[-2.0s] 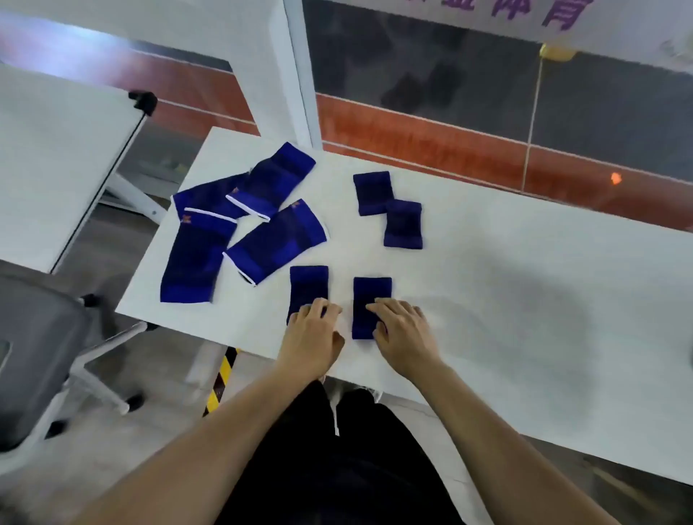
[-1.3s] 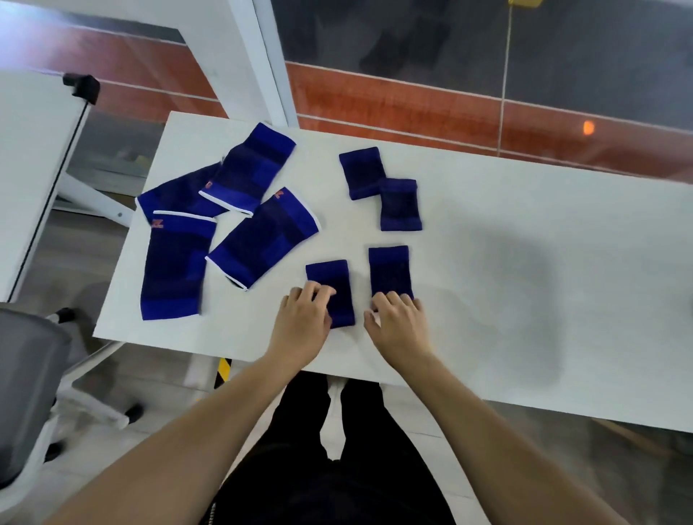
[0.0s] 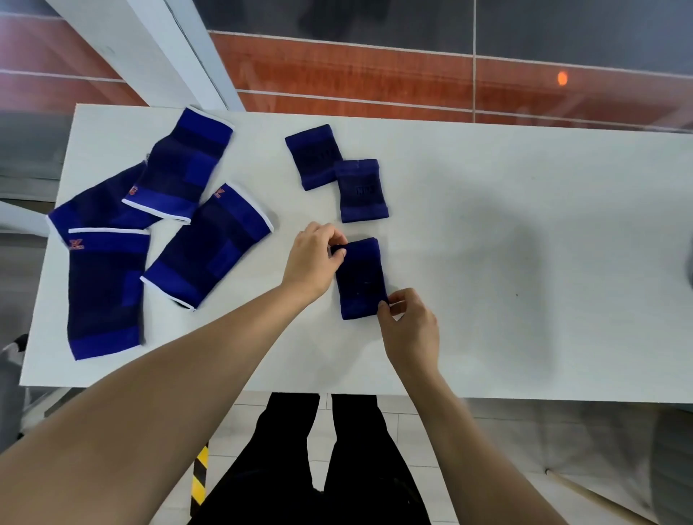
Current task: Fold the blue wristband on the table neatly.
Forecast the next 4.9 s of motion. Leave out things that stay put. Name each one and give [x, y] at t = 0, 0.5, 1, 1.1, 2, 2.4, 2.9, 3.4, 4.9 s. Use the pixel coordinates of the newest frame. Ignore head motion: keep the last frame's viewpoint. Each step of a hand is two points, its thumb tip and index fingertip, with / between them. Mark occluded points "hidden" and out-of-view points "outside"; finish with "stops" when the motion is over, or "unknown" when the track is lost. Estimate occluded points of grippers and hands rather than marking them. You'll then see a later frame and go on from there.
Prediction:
small dark blue wristband: [361, 278] [361, 277] [354, 281] [354, 283] [349, 295] [347, 294] [350, 296] [427, 248] [456, 236]
small dark blue wristband: hidden hidden hidden hidden [350, 304] [347, 298] [350, 298] [427, 249] [455, 238]
small dark blue wristband: [315, 156] [315, 156] [315, 156] [315, 156] [315, 156] [315, 156] [315, 156] [315, 156] [316, 241]
small dark blue wristband: [362, 191] [362, 191] [362, 191] [362, 191] [362, 191] [362, 191] [362, 191] [362, 191] [349, 180]
left hand: [341, 250]/[342, 244] [338, 249]/[337, 238] [341, 332]/[333, 293] [335, 340]/[335, 294] [334, 307]/[330, 316] [330, 298]/[312, 300] [329, 330]/[337, 301] [409, 278]/[421, 249] [298, 291]/[292, 257]
right hand: [385, 301]/[389, 302] [379, 296]/[384, 286] [373, 299]/[381, 304] [373, 302]/[381, 304] [371, 304]/[371, 302] [365, 293]/[375, 284] [372, 300]/[366, 284] [452, 252]/[449, 232] [358, 195]/[359, 199]

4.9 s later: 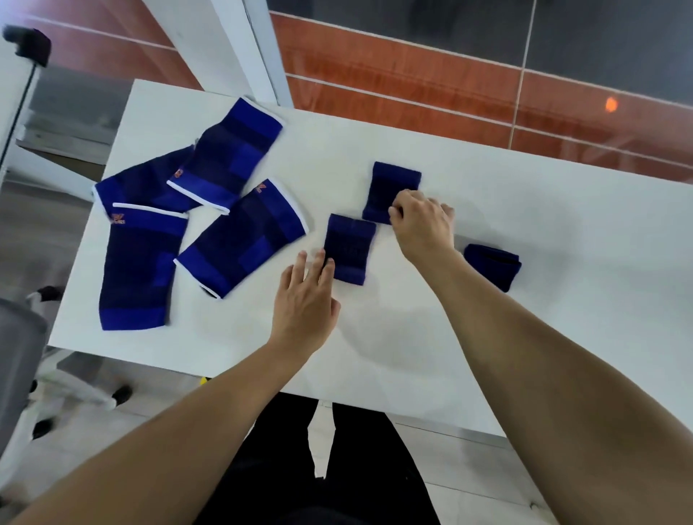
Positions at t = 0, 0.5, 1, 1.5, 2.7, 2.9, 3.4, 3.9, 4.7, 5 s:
small dark blue wristband: [348, 249] [344, 273] [345, 271] [352, 267] [355, 278] [355, 280] [355, 277] [360, 285] [365, 284] [368, 282]
small dark blue wristband: [391, 194] [418, 260] [408, 273] [352, 269] [355, 279] [355, 280] [354, 281] [360, 290] [365, 285] [368, 283]
left hand: [324, 297]/[323, 263] [317, 317]/[316, 276] [332, 303]/[339, 281] [325, 259]/[325, 259] [326, 289]/[329, 282] [335, 315]/[336, 293] [329, 316]/[333, 290] [337, 299]/[332, 295] [344, 283]/[349, 264] [351, 278]/[357, 256]
right hand: [398, 211]/[398, 214] [409, 286]/[445, 258] [412, 297]/[431, 259] [373, 277]/[385, 259] [371, 287]/[383, 279] [361, 314]/[366, 293] [374, 302]/[369, 291] [375, 307]/[376, 297] [384, 288]/[387, 272] [392, 286]/[386, 265]

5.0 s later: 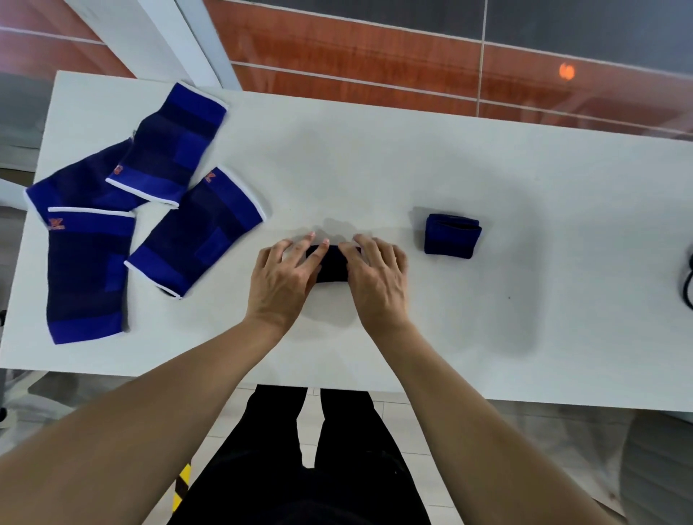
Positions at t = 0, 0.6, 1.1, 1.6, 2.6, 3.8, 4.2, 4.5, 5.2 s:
small dark blue wristband: [332, 263] [390, 223] stops
small dark blue wristband: [332, 264] [390, 224] stops
blue support sleeve with white trim: [196, 232] [196, 232] [197, 230] [249, 267] [302, 234] [302, 231] [284, 233] [284, 233] hidden
blue support sleeve with white trim: [168, 145] [168, 145] [168, 145] [168, 145] [167, 146] [226, 235] [223, 219] [236, 256] [313, 229]
left hand: [314, 261]/[318, 238] [372, 221]/[379, 193] [239, 276]/[215, 242] [238, 319]/[240, 291] [196, 246]/[187, 204] [217, 301]/[214, 293] [188, 247]/[190, 251] [190, 228]/[220, 235] [287, 177]/[290, 168]
right hand: [356, 264]/[348, 244] [401, 273]/[399, 227] [388, 275]/[384, 237] [308, 291]/[294, 255] [319, 303]/[328, 270] [314, 307]/[321, 269] [260, 264]/[234, 279] [252, 279]/[244, 279] [338, 275]/[336, 276]

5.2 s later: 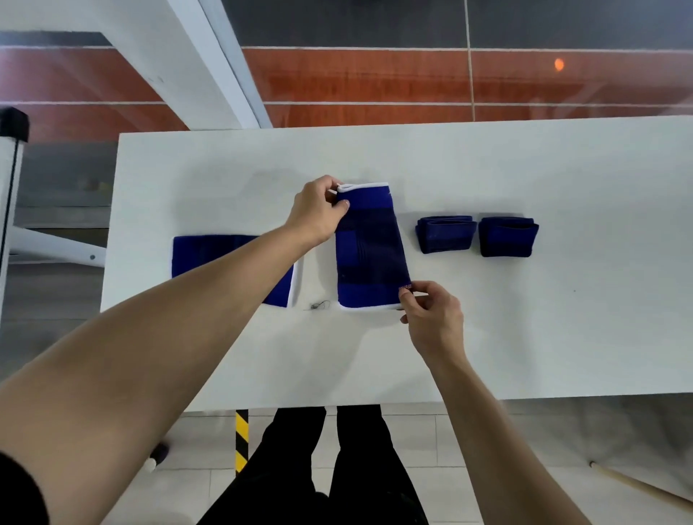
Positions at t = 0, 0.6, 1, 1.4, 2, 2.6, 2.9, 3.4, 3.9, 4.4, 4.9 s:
blue support sleeve with white trim: hidden hidden hidden hidden [365, 298] [368, 274] [369, 274] [371, 272] [371, 269] [374, 233] [374, 233]
blue support sleeve with white trim: [370, 247] [373, 242] [372, 242] [368, 249] [362, 262] [367, 267] [369, 271] [371, 269] [371, 267] [373, 231] [374, 231]
blue support sleeve with white trim: [222, 258] [222, 258] [222, 258] [222, 258] [222, 258] [222, 258] [222, 258] [222, 258] [222, 258] [222, 258] [237, 266]
left hand: [344, 201]/[345, 192] [344, 198]/[336, 190] [358, 304]/[358, 278] [337, 310]/[351, 278] [344, 316]/[347, 302] [344, 267]/[338, 284] [346, 255]/[329, 281] [349, 272]/[352, 251] [350, 278]/[354, 245] [341, 246]/[352, 210] [269, 322]/[274, 280]
right hand: [408, 287]/[405, 288] [409, 285]/[415, 286] [408, 284]/[415, 287] [402, 291]/[395, 283] [390, 302]/[386, 292] [399, 266]/[397, 279] [397, 264]/[398, 274] [399, 268]/[413, 259] [394, 295]/[398, 265] [401, 260]/[400, 228] [381, 287]/[370, 251]

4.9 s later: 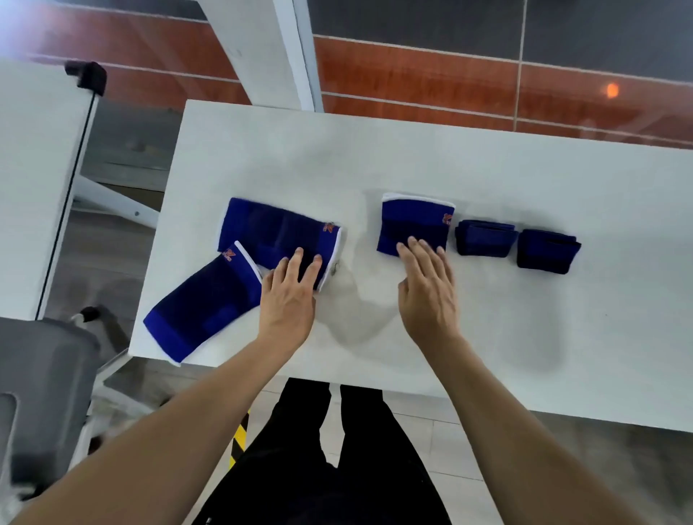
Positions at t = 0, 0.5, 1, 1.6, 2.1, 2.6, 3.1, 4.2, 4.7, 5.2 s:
blue support sleeve with white trim: [280, 239] [317, 250] [291, 270] [245, 278] [245, 278] [245, 278] hidden hidden hidden [276, 330]
blue support sleeve with white trim: [204, 302] [204, 302] [211, 299] [233, 335] [289, 285] [319, 266] [316, 256] [317, 258] [314, 269] [317, 265]
left hand: [302, 297]/[312, 258] [290, 300]/[305, 277] [212, 280]/[207, 264] [207, 326]/[213, 313] [246, 230]/[254, 226] [299, 197]/[312, 200] [288, 198]/[295, 196] [289, 305]/[282, 278] [284, 311]/[287, 290] [289, 314]/[291, 301]
right hand: [415, 281]/[410, 245] [353, 320]/[342, 286] [338, 330]/[331, 300] [257, 317]/[257, 317] [348, 304]/[343, 297] [351, 307]/[351, 299] [349, 298]/[347, 296] [343, 303]/[350, 301] [360, 316]/[354, 280] [342, 307]/[342, 303]

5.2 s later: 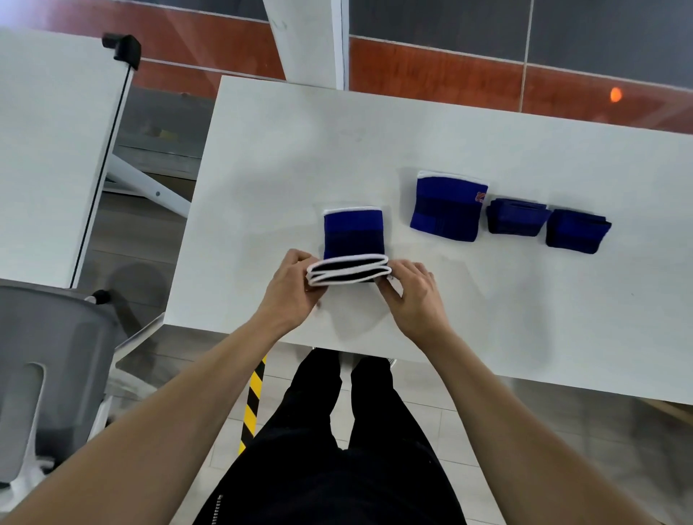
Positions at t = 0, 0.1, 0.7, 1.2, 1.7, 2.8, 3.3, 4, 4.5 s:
small dark blue wristband: [577, 231] [577, 231] [577, 231] [577, 231] [577, 231] [577, 231] [577, 231] [583, 241] [607, 272]
small dark blue wristband: [577, 233] [577, 233] [577, 233] [577, 233] [577, 233] [577, 233] [577, 233] [584, 240] [608, 272]
small dark blue wristband: [516, 217] [516, 217] [516, 217] [516, 217] [516, 217] [516, 217] [516, 217] [503, 230] [530, 267]
small dark blue wristband: [516, 219] [516, 219] [516, 219] [516, 219] [516, 219] [516, 219] [516, 219] [502, 230] [528, 267]
blue support sleeve with white trim: [350, 275] [355, 269] [364, 257] [363, 253] [384, 252] [456, 200] [455, 196] [450, 202] [450, 202]
blue support sleeve with white trim: [353, 238] [357, 234] [364, 256] [363, 254] [384, 254] [448, 203] stops
left hand: [326, 285]/[327, 272] [327, 268]/[328, 268] [334, 240]/[328, 260] [342, 240]/[326, 248] [367, 237]/[359, 238] [435, 205]/[448, 175] [438, 208]/[443, 178] [503, 241]/[515, 208] [547, 278]/[538, 249]
right hand: [380, 278]/[378, 275] [383, 272]/[382, 278] [390, 256]/[388, 278] [393, 254]/[401, 259] [426, 249]/[416, 254] [467, 214]/[472, 183] [509, 209]/[505, 184] [580, 246]/[585, 219] [606, 276]/[622, 256]

